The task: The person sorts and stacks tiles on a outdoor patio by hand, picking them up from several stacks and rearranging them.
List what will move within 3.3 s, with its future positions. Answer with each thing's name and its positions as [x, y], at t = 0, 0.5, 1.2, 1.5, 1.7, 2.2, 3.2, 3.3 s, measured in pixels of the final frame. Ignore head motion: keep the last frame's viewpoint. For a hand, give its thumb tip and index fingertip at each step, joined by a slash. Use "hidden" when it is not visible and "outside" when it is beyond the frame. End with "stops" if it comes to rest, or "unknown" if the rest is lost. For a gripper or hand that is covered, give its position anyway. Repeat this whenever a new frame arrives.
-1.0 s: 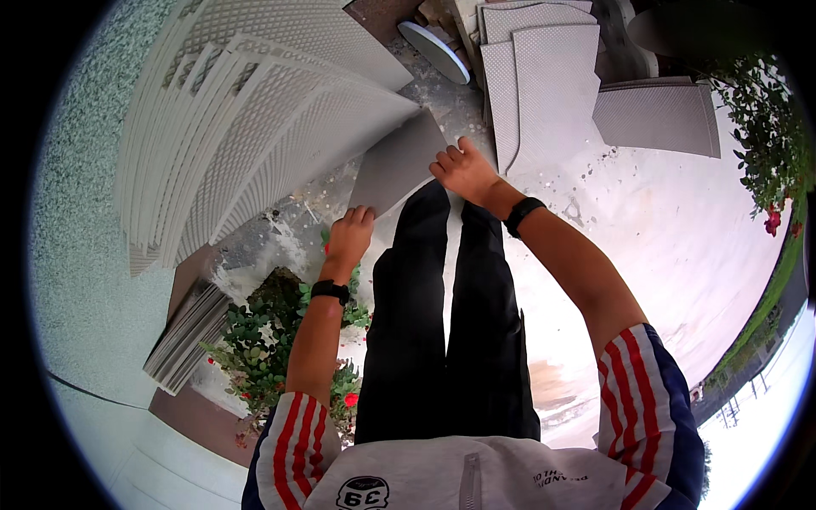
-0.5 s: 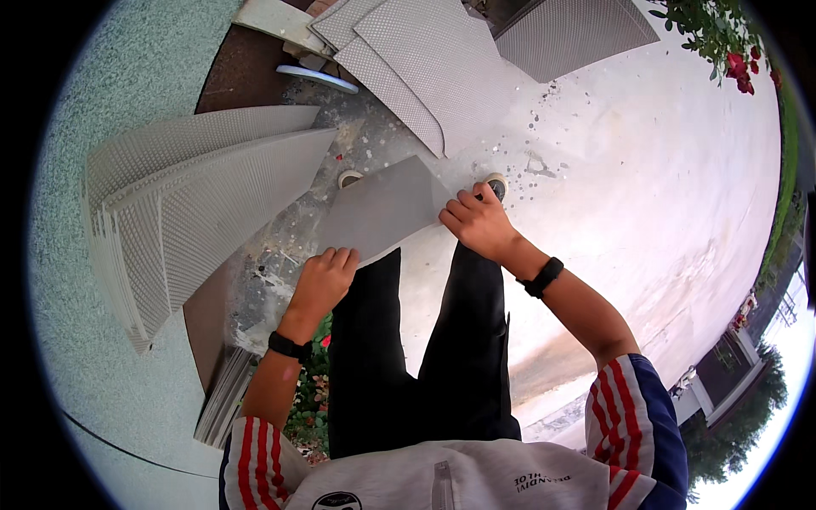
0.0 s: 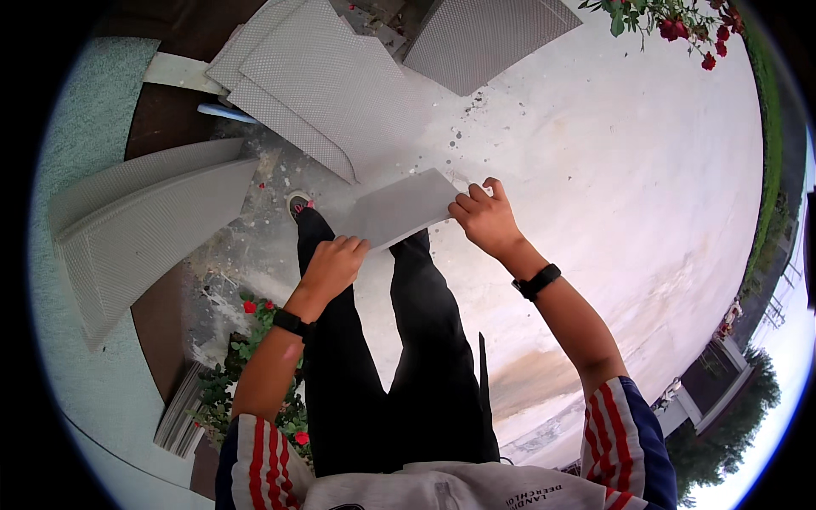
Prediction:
gray textured tile: [398, 210] [421, 172] [390, 137] [367, 117] [349, 110] [340, 99] [206, 143] [206, 143]
left hand: [354, 255]/[360, 248] [394, 216]/[399, 214] [373, 177]/[373, 175] [342, 128]/[334, 124] [320, 99]/[310, 92] [299, 73]/[294, 70] [179, 287]/[153, 278] [173, 285]/[146, 277]
right hand: [466, 210]/[462, 212] [492, 162]/[486, 163] [459, 111]/[458, 110] [425, 86]/[415, 65] [395, 55]/[386, 41] [369, 35]/[366, 26] [171, 226]/[151, 232] [166, 230]/[146, 237]

